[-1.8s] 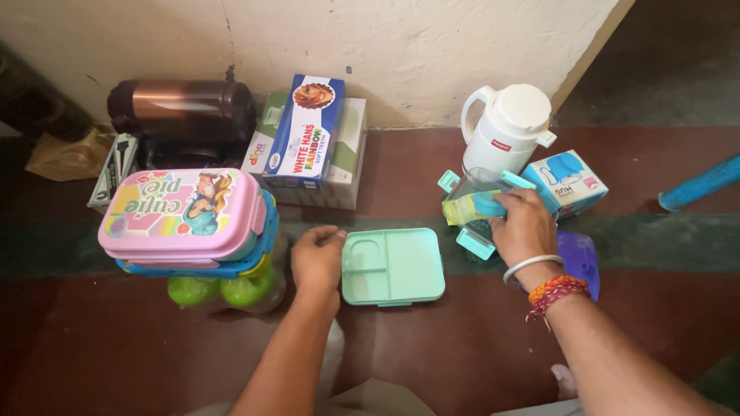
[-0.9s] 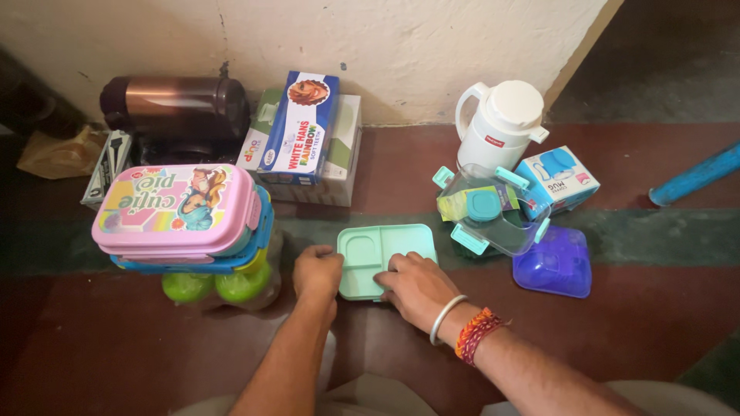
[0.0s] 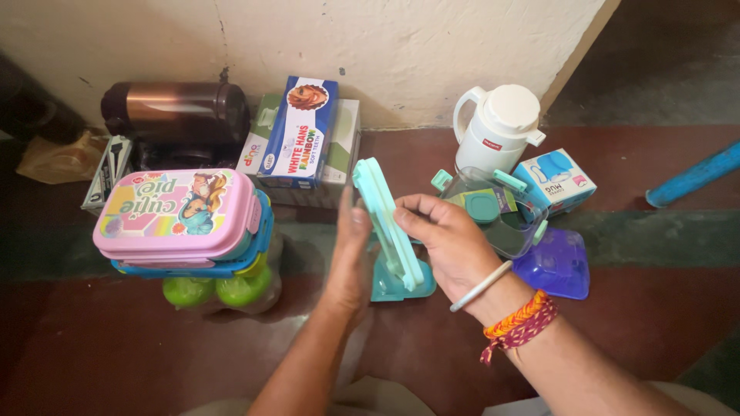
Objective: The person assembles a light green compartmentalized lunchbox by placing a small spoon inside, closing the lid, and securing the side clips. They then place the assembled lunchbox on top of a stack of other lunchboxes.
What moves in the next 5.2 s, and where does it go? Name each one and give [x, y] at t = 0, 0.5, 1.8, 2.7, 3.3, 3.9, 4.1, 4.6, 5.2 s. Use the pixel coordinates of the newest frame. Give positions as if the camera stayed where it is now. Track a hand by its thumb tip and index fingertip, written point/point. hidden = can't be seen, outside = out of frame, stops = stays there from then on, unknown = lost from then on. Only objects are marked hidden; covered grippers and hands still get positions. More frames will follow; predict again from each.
light green compartment tray: [387, 225] [340, 218] [370, 219] [350, 217] [359, 188] [381, 181] [378, 185] [379, 197] [363, 190]
left hand: [354, 213]/[349, 186] [288, 200]/[348, 173] [320, 205]/[372, 191] [314, 201]/[356, 197] [264, 196]/[342, 172] [324, 190]/[358, 179] [315, 184]/[360, 182] [339, 208]/[353, 192] [344, 209]/[341, 195]
right hand: [400, 214]/[390, 212] [340, 292]/[338, 260] [320, 309]/[345, 211] [342, 294]/[342, 273] [373, 265]/[373, 256] [384, 260]/[390, 236] [393, 248]/[392, 231] [406, 231]/[401, 227] [391, 245]/[389, 220]

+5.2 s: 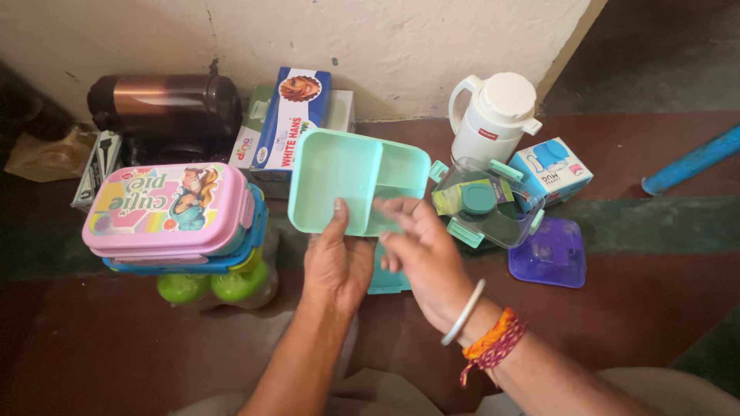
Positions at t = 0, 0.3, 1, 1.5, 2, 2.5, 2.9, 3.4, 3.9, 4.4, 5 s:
light green compartment tray: [358, 183] [343, 180] [349, 188] [350, 181] [350, 184] [368, 188] [356, 188] [345, 189] [374, 190] [366, 188] [355, 186]
left hand: [339, 202]/[336, 188] [321, 199]/[319, 182] [325, 198]/[325, 182] [327, 200]/[322, 181] [326, 195]/[320, 179] [346, 203]/[338, 187] [336, 203]/[327, 187] [326, 200]/[318, 186] [361, 207]/[366, 194] [352, 200]/[366, 193] [335, 196]/[348, 187]
right hand: [387, 237]/[385, 212] [393, 249]/[385, 232] [376, 280]/[374, 214] [370, 270]/[375, 212] [394, 261]/[385, 236] [378, 269]/[388, 191] [373, 266]/[375, 219] [390, 265]/[368, 235] [370, 261]/[371, 258] [425, 198]/[403, 191] [394, 252]/[397, 228]

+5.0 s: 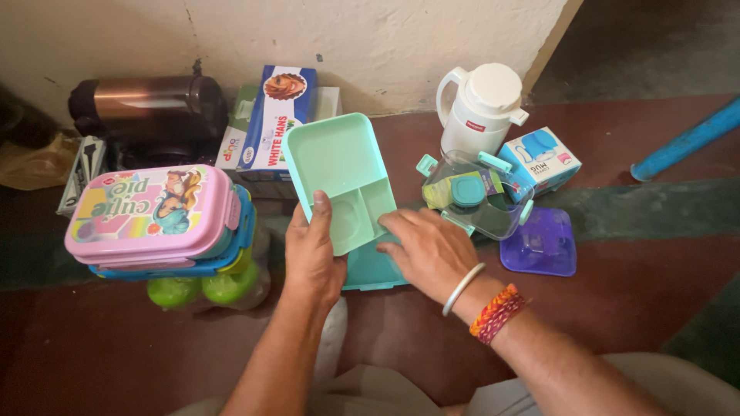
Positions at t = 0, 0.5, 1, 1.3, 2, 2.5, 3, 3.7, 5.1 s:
light green compartment tray: [341, 183] [347, 180] [382, 188] [374, 191] [345, 179] [341, 178] [357, 179] [339, 179] [351, 186]
left hand: [321, 194]/[334, 184] [326, 192]/[340, 183] [373, 208]/[378, 201] [364, 206]/[369, 199] [309, 188]/[334, 174] [313, 200]/[331, 185] [323, 196]/[355, 187] [310, 197]/[333, 183] [327, 202]/[336, 189]
right hand: [382, 248]/[385, 224] [393, 252]/[384, 233] [398, 206]/[404, 208] [387, 224]/[399, 222] [381, 240]/[372, 221] [350, 277]/[339, 252] [353, 279]/[330, 228] [370, 280]/[352, 232] [360, 259]/[352, 241]

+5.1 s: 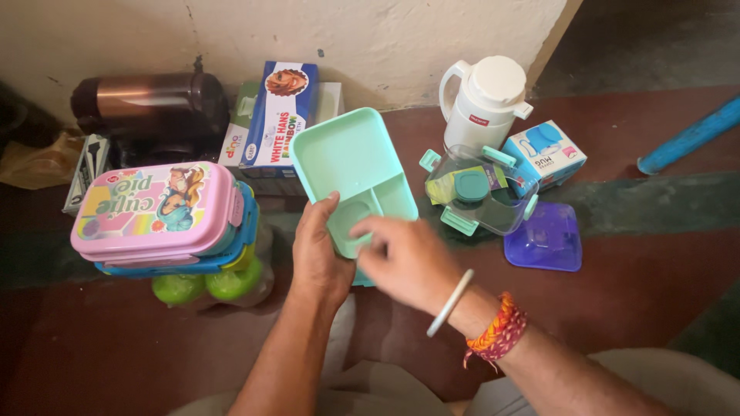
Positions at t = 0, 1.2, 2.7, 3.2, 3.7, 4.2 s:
light green compartment tray: [354, 181] [377, 182] [338, 160] [348, 159] [349, 167] [371, 165]
left hand: [330, 197]/[339, 184] [347, 195]/[376, 181] [313, 187]/[334, 172] [322, 190]/[344, 172] [319, 184]/[353, 180] [332, 187]/[357, 171]
right hand: [364, 255]/[356, 236] [393, 206]/[391, 194] [382, 245]/[373, 214] [395, 225]/[386, 205] [409, 221]/[398, 211] [385, 233]/[379, 215]

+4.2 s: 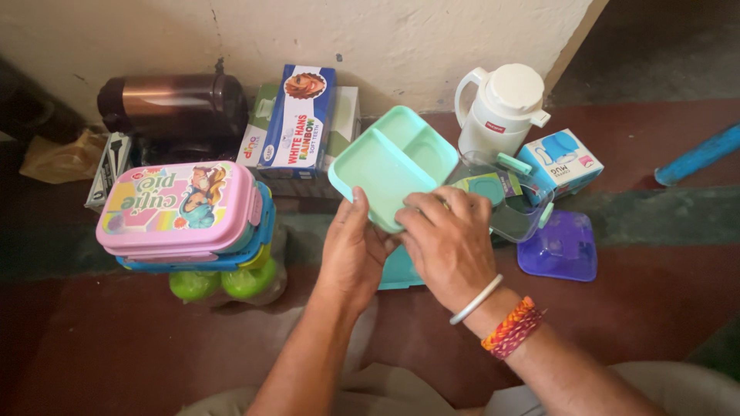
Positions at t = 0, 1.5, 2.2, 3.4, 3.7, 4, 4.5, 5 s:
light green compartment tray: [393, 169] [371, 210] [379, 223] [399, 206] [384, 202] [394, 204] [358, 205] [366, 207]
left hand: [354, 189]/[378, 175] [305, 187]/[355, 169] [314, 190]/[369, 186] [352, 190]/[396, 185] [336, 189]/[380, 181] [341, 189]/[383, 176] [291, 193]/[333, 170] [300, 186]/[343, 175]
right hand: [405, 237]/[401, 219] [349, 296]/[359, 226] [392, 279]/[398, 210] [385, 239]/[386, 233] [382, 249]/[383, 245] [384, 253]/[384, 250] [392, 245]/[391, 209] [378, 254]/[399, 197]

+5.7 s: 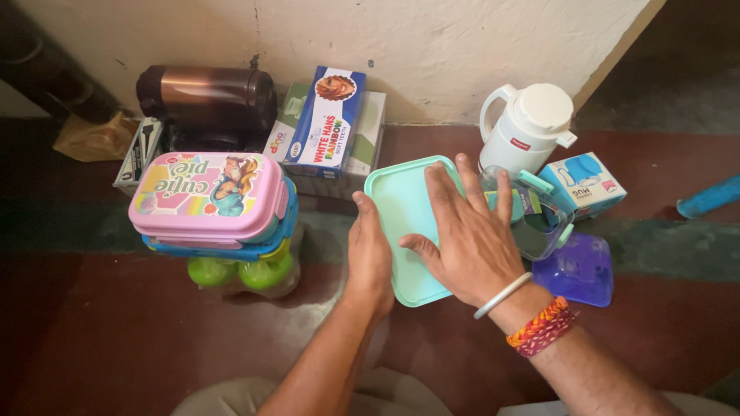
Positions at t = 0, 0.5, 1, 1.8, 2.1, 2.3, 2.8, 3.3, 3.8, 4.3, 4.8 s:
light green compartment tray: [419, 230] [426, 239] [434, 241] [395, 219] [389, 210] [390, 209] [371, 202] [403, 215] [428, 196] [409, 211] [403, 213]
left hand: [354, 194]/[393, 193] [358, 196]/[404, 197] [371, 188]/[413, 197] [336, 185]/[376, 180] [327, 183]/[368, 180] [323, 181]/[364, 177] [300, 177]/[342, 165] [365, 186]/[379, 181] [373, 194]/[388, 186] [357, 199]/[367, 210] [353, 201]/[363, 208]
right hand: [400, 238]/[436, 168] [380, 253]/[394, 180] [389, 253]/[400, 180] [444, 240]/[437, 213] [416, 257]/[404, 228] [388, 285]/[387, 246] [434, 257]/[412, 239] [446, 215]/[429, 208] [443, 243]/[434, 230] [409, 275]/[409, 225] [462, 213]/[475, 195]

